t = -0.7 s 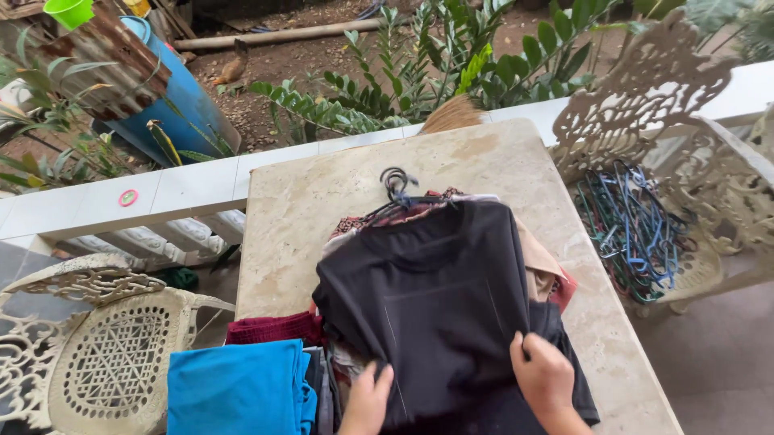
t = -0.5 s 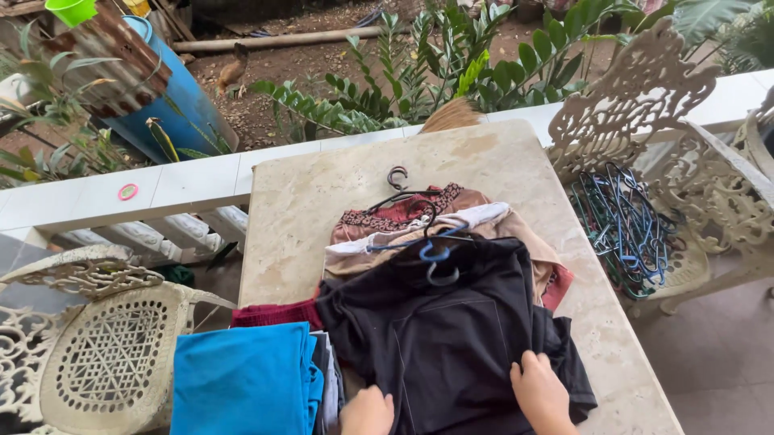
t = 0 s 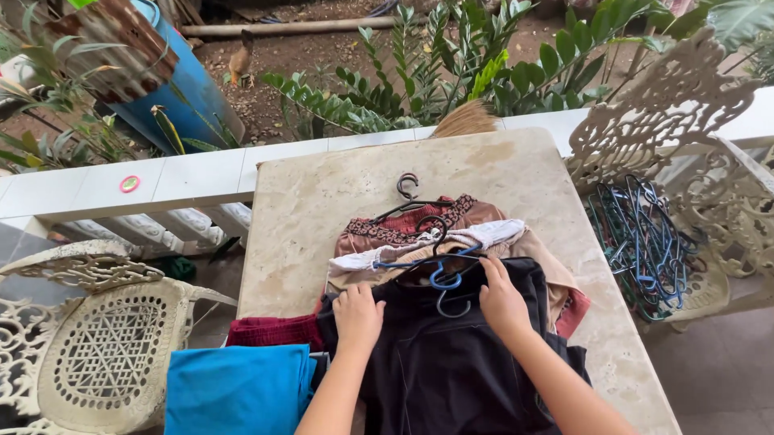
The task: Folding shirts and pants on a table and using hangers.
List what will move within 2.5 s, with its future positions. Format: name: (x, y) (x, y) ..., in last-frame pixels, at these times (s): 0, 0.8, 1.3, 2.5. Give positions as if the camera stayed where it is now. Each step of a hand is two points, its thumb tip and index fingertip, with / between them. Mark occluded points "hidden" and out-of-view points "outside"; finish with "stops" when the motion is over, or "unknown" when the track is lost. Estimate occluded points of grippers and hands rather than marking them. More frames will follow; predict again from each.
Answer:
black garment: (447, 356) (476, 352) (466, 401) (468, 366)
black plastic hanger: hidden hidden (499, 319) (573, 283)
left hand: (380, 303)/(366, 288) (390, 315)/(381, 311) (389, 331)/(391, 331) (528, 316)/(537, 324)
right hand: (483, 287)/(483, 261) (439, 329)/(435, 305) (530, 303)/(534, 321) (592, 324)/(577, 321)

